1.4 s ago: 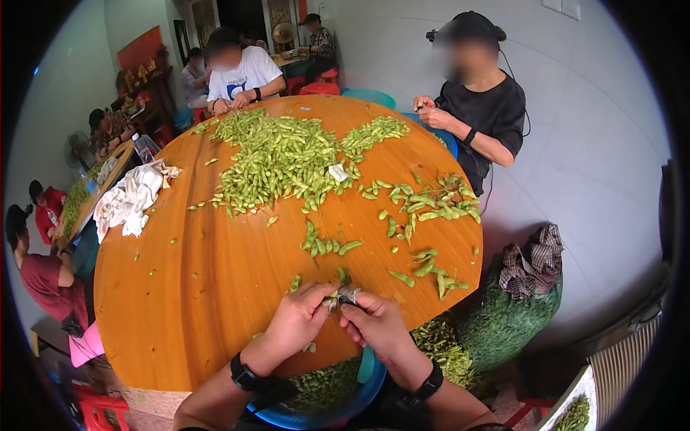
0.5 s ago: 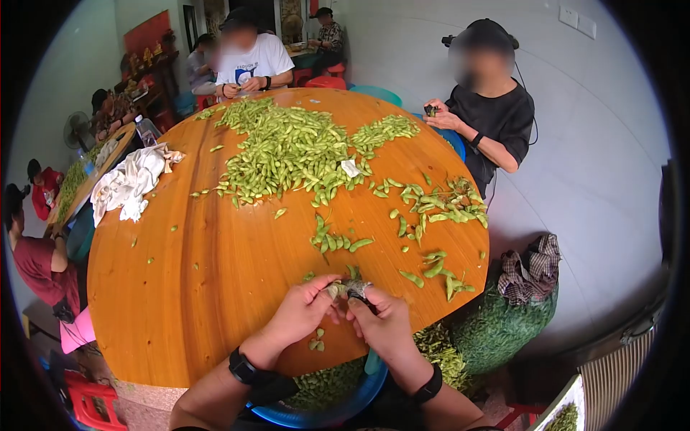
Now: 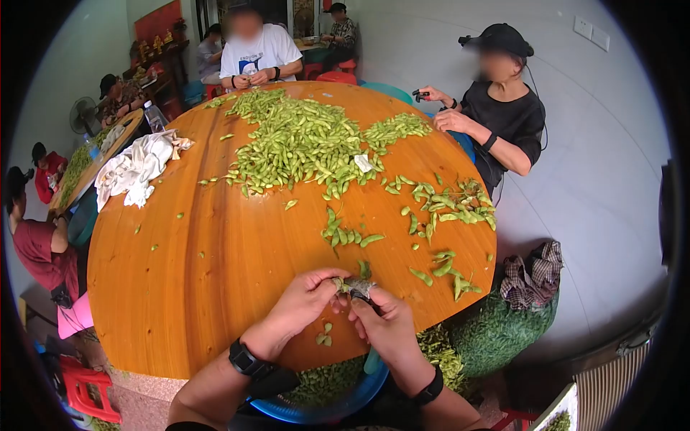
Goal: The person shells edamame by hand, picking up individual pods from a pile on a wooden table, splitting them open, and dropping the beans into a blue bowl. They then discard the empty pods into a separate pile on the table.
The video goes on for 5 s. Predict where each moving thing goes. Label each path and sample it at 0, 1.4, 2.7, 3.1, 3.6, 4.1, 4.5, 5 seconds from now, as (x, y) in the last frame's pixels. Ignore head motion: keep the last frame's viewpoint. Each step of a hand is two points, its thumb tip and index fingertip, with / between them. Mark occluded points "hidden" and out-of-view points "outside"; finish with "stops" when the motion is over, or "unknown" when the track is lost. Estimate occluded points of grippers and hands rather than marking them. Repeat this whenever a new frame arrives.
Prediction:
small shelling knife with teal handle: (372, 319) (363, 297) (421, 325) (457, 288) (407, 316) (388, 324) (383, 324) (383, 312)
green edamame pod: (342, 284) (337, 293) (394, 283) (449, 274) hidden hidden hidden hidden
green edamame pod: (372, 239) (372, 239) (372, 239) (375, 237) (365, 267) (358, 277) stops
left hand: (335, 283)/(351, 280) (333, 294)/(343, 281) (381, 291)/(399, 275) (370, 244)/(372, 234) (356, 274)/(359, 268) (351, 293)/(363, 275) stops
right hand: (354, 303)/(346, 298) (347, 300)/(356, 299) (405, 295)/(399, 300) (450, 286)/(450, 289) (390, 289)/(380, 286) (367, 295)/(361, 300) (366, 295)/(359, 301) (365, 290)/(358, 294)

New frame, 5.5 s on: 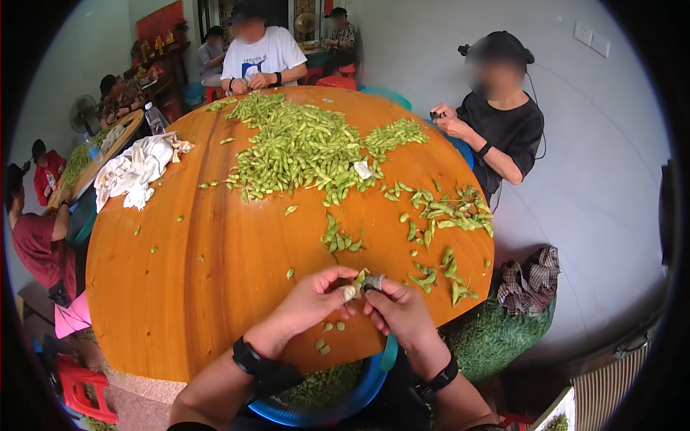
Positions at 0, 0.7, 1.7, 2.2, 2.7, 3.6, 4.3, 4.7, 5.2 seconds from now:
small shelling knife with teal handle: (385, 323) (398, 308) (444, 281) (416, 295) (396, 322) (380, 307) (381, 317) (386, 322) (384, 293)
green edamame pod: (359, 279) (357, 289) (443, 266) hidden hidden hidden hidden hidden hidden
green edamame pod: hidden hidden hidden (342, 246) (364, 282) (351, 282) (348, 281) (352, 281) (362, 285)
left hand: (352, 289)/(363, 278) (343, 295)/(352, 287) (336, 267)/(341, 262) (335, 254)/(343, 240) (356, 294)/(368, 268) (344, 294)/(355, 266) (339, 290)/(356, 270) (343, 289)/(359, 272) (324, 281)/(331, 277)
right hand: (368, 293)/(361, 295) (385, 305)/(380, 293) (435, 282)/(439, 278) (399, 290)/(394, 288) (380, 290)/(369, 287) (358, 300)/(352, 297) (360, 289)/(355, 291) (365, 290)/(358, 291) (375, 291)/(371, 283)

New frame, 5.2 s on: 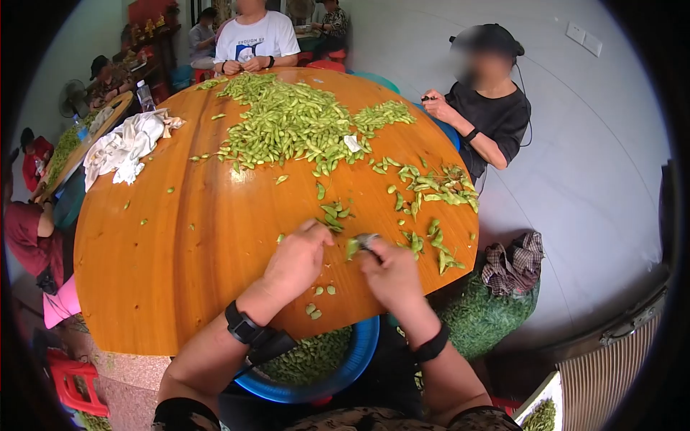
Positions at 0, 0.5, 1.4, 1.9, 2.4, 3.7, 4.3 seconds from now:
small shelling knife with teal handle: (374, 255) (399, 255) (386, 265) (380, 272) (380, 282) (418, 262) (421, 264)
green edamame pod: (353, 248) (403, 243) hidden hidden hidden hidden hidden
green edamame pod: hidden hidden (351, 242) (351, 248) (348, 248) (408, 248) hidden
left hand: (315, 244)/(323, 240) (311, 235)/(311, 227) (345, 245)/(351, 235) (345, 258)/(351, 239) (342, 255)/(353, 241) (318, 283)/(332, 273) (315, 281)/(327, 270)
right hand: (366, 254)/(362, 245) (399, 263)/(401, 261) (368, 256)/(363, 263) (359, 260)/(353, 261) (362, 255)/(357, 255) (410, 260)/(406, 256) (410, 263)/(407, 259)

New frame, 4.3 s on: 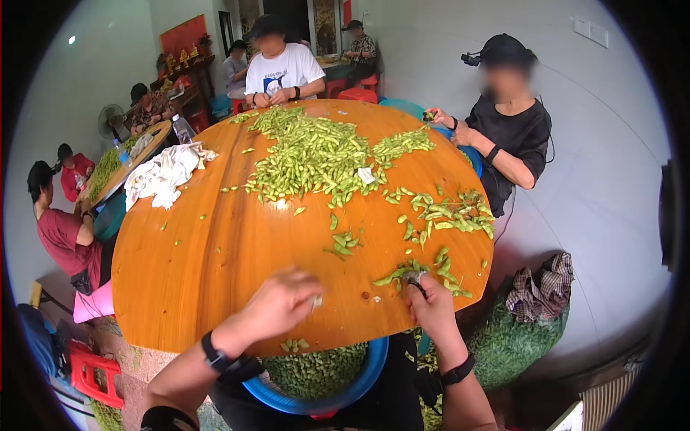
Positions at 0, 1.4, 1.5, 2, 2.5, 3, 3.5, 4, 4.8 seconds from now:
small shelling knife with teal handle: (420, 292) (374, 310) (373, 310) (371, 314) (370, 304) (369, 302) (363, 308) (436, 294) (438, 293)
green edamame pod: hidden (347, 276) (347, 278) (350, 278) (346, 270) (343, 281) (344, 286) (433, 281) hidden
left hand: (311, 303)/(321, 293) (340, 282)/(350, 271) (340, 284)/(349, 274) (341, 289)/(350, 282) (336, 281)/(339, 265) (340, 289)/(340, 275) (335, 289)/(340, 277) (353, 259)/(361, 252) (323, 306)/(323, 298)
right hand: (410, 291)/(407, 287) (358, 289)/(353, 292) (357, 288)/(352, 291) (357, 282)/(354, 285) (354, 282)/(349, 277) (351, 293)/(347, 288) (352, 300)/(351, 293) (432, 292)/(435, 294) (434, 290)/(437, 291)

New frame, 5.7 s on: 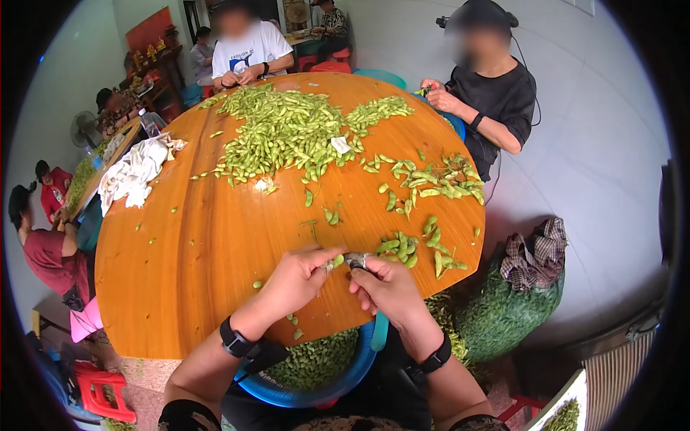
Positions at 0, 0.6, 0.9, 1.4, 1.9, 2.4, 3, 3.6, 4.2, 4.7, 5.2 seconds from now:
small shelling knife with teal handle: (374, 301) (364, 298) (363, 297) (358, 290) (350, 286) (346, 289) (427, 278) (423, 265) (423, 273) (423, 272) (363, 263)
green edamame pod: (337, 261) (336, 261) (330, 255) (320, 246) (320, 247) (321, 249) (420, 241) hidden hidden hidden hidden
green edamame pod: hidden hidden hidden hidden hidden hidden hidden hidden hidden (328, 171) (318, 238)
left hand: (323, 269)/(340, 250) (321, 273)/(339, 245) (321, 266)/(338, 242) (309, 252)/(331, 238) (313, 247)/(331, 237) (312, 254)/(330, 240) (260, 248)/(278, 240) (282, 263)/(292, 254) (308, 189)/(306, 186) (323, 167)/(323, 163) (306, 246)/(320, 229)
right hand: (354, 273)/(348, 273) (345, 270)/(341, 272) (341, 259)/(337, 263) (334, 253)/(326, 257) (330, 254)/(321, 253) (330, 258)/(321, 254) (418, 252)/(414, 263) (416, 259)/(416, 269) (417, 262)/(416, 272) (416, 263)/(416, 273) (343, 254)/(341, 265)

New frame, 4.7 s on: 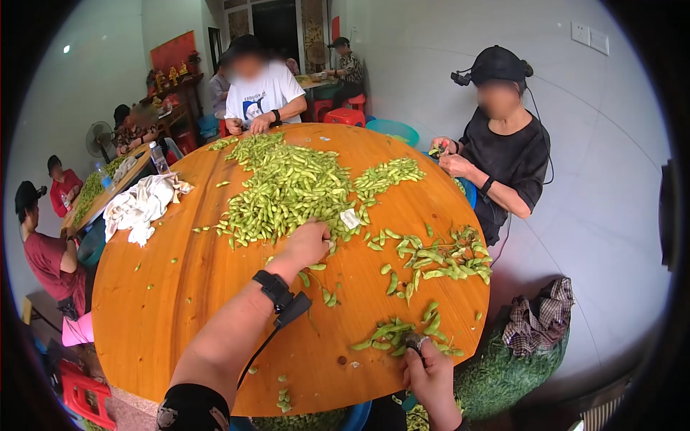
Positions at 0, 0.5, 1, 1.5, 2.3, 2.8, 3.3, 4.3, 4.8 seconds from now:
small shelling knife with teal handle: (416, 361) (354, 357) (319, 377) (312, 377) (322, 361) (311, 366) (319, 373) (311, 365) (315, 361)
green edamame pod: (331, 246) (312, 327) (289, 340) (285, 335) (289, 333) (284, 350) (287, 338) stops
left hand: (325, 241)/(326, 236) (300, 333)/(314, 318) (286, 353)/(294, 332) (280, 345)/(290, 328) (282, 337)/(292, 320) (281, 339)/(289, 330) (283, 344)/(291, 327) (279, 347)/(288, 325) (279, 348)/(292, 327)
right hand: (410, 352)/(409, 361) (335, 348)/(333, 356) (297, 354)/(295, 361) (294, 343)/(289, 345) (303, 341)/(300, 343) (291, 353)/(287, 350) (298, 337)/(294, 342) (290, 356)/(287, 357) (291, 352)/(292, 353)

